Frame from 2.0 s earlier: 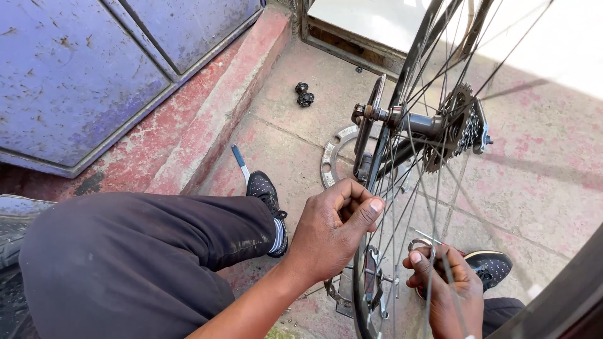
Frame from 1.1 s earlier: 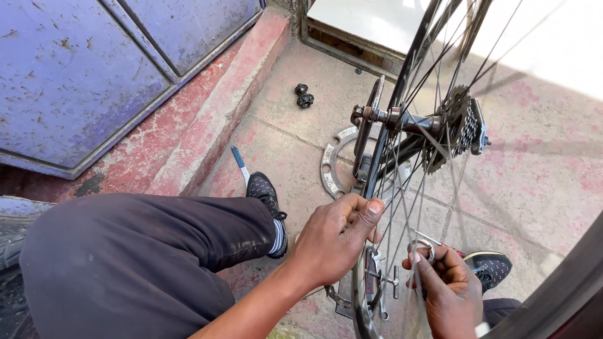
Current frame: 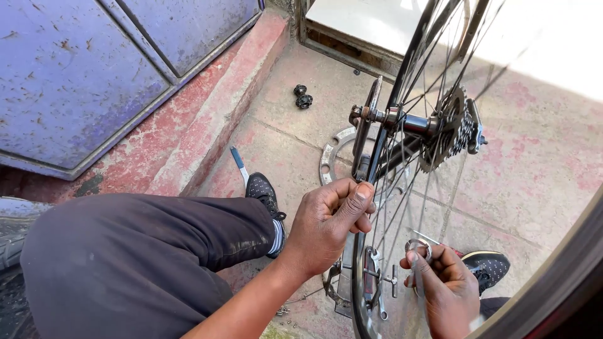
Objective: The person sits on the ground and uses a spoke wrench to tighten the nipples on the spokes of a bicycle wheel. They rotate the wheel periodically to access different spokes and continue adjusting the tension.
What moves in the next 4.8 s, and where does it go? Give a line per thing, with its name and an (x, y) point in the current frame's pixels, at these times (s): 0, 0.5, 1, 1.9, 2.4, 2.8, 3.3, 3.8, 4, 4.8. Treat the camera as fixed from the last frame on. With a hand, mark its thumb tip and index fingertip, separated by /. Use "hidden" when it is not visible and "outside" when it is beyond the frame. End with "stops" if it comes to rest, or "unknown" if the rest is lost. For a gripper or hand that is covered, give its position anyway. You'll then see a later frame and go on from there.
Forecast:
black spoked bicycle wheel: (423, 126) (423, 126) (423, 126) (422, 124) (419, 123) (407, 127) (407, 125) (409, 124) (412, 124) (402, 125)
round silver spoke wrench: (417, 250) (416, 251) (415, 252) (412, 252) (412, 252) (406, 255) stops
left hand: (368, 191)/(370, 218) (372, 194)/(369, 216) (374, 197)/(373, 217) (378, 206)/(386, 206) (389, 224)/(401, 210) (384, 217)/(401, 201) (369, 203)/(377, 223) (367, 202)/(365, 227) (367, 203)/(357, 231) (378, 210)/(384, 230)
right hand: (414, 257)/(415, 254) (414, 257)/(412, 259) (412, 259)/(410, 257) (411, 258)/(408, 255) (410, 260)/(407, 256) (404, 258)/(401, 260) stops

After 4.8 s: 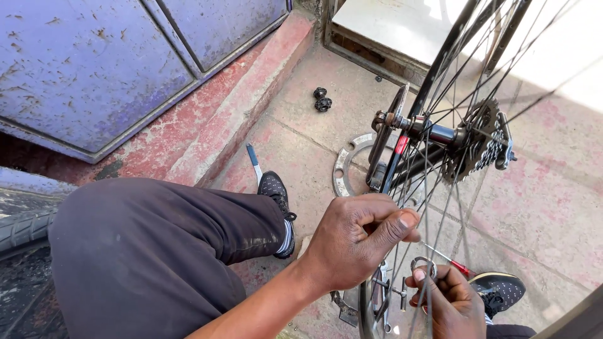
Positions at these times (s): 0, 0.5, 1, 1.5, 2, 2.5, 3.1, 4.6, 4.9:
black spoked bicycle wheel: (443, 135) (443, 133) (444, 133) (443, 134) (445, 135) (441, 134) (443, 137) (437, 149) (438, 147)
left hand: (412, 218)/(414, 239) (403, 205)/(410, 233) (390, 216)/(385, 242) (392, 220)/(391, 238) (410, 213)/(422, 238) (396, 197)/(404, 242) (389, 211)/(388, 216) (398, 209)/(415, 209) (399, 211)/(409, 224)

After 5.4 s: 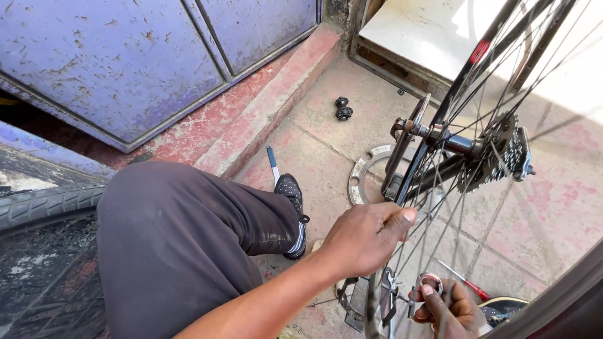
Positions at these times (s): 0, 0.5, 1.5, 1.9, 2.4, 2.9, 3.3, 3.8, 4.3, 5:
left hand: (410, 211)/(398, 241) (409, 218)/(399, 221) (422, 203)/(437, 220) (408, 200)/(414, 240) (410, 209)/(400, 237) (420, 205)/(429, 228) (420, 198)/(438, 214) (411, 201)/(415, 241) (412, 212)/(398, 241) (421, 199)/(437, 212)

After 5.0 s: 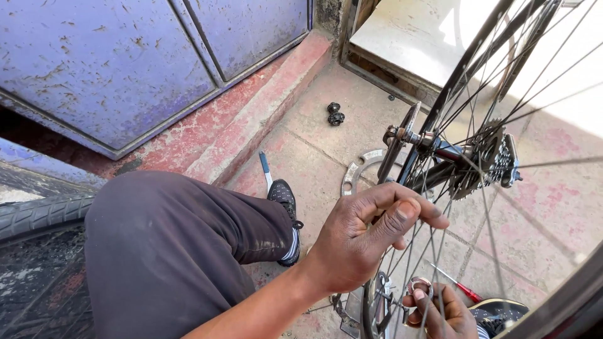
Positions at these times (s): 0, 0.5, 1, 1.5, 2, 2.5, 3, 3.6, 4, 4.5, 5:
left hand: (413, 209)/(429, 221) (412, 213)/(418, 243) (401, 217)/(396, 246) (408, 209)/(410, 252) (417, 213)/(429, 236) (409, 212)/(415, 241) (405, 216)/(400, 247) (413, 209)/(424, 235) (413, 206)/(419, 237) (404, 214)/(395, 253) (401, 222)/(390, 248)

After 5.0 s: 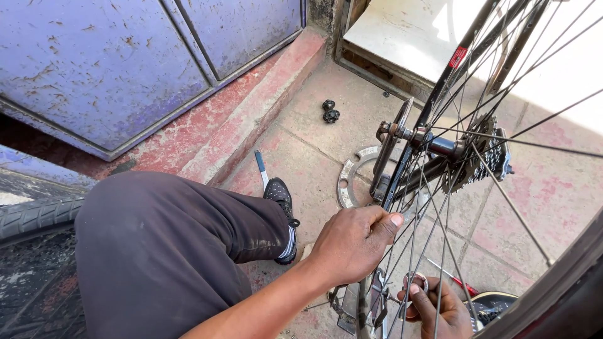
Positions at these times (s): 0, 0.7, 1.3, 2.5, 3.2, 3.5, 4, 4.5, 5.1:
round silver spoke wrench: (416, 283) (413, 290) (404, 297) (387, 293) (380, 290) (379, 289) (380, 290) (378, 293) (406, 277)
left hand: (395, 218)/(385, 245) (385, 247)/(387, 241) (384, 247)/(386, 248) (388, 249)/(390, 255) (389, 250)/(391, 256) (389, 250)/(390, 256) (387, 251)/(389, 256) (388, 252)/(384, 264) (392, 245)/(389, 254)
right hand: (416, 287)/(414, 282) (415, 291)/(410, 278) (401, 293)/(406, 282) (387, 289)/(385, 279) (386, 294)/(379, 281) (371, 295)/(374, 281) (382, 297)/(377, 276) (387, 293)/(375, 278) (415, 283)/(416, 263)

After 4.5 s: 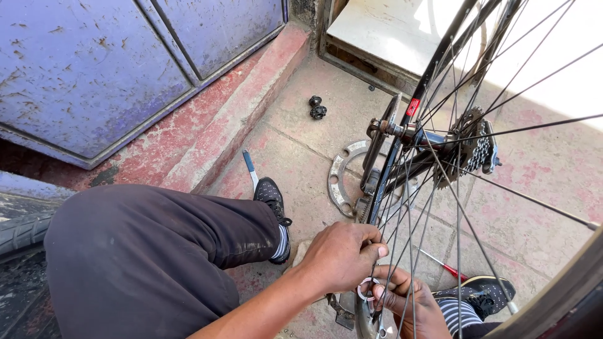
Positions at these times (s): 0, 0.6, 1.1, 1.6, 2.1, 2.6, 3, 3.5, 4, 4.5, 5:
round silver spoke wrench: (369, 289) (397, 271) (397, 273) (395, 277) (371, 284) (372, 286) (372, 286) (372, 285) (377, 277) (372, 286) (384, 283)
left hand: (376, 249)/(373, 260) (380, 242)/(377, 250) (381, 240)/(378, 245) (368, 245)/(374, 229) (378, 250)/(384, 247) (379, 252)/(383, 253) (379, 252)/(383, 254) (380, 252)/(385, 255) (382, 255)/(387, 256) (384, 255)/(386, 262) (379, 253)/(383, 244)
right hand: (378, 288)/(367, 274) (405, 277)/(407, 257) (403, 279)/(402, 261) (400, 281)/(400, 263) (379, 290)/(376, 270) (381, 296)/(378, 275) (382, 290)/(377, 276) (370, 289)/(369, 278) (362, 283)/(379, 288) (370, 285)/(375, 289) (398, 283)/(395, 282)

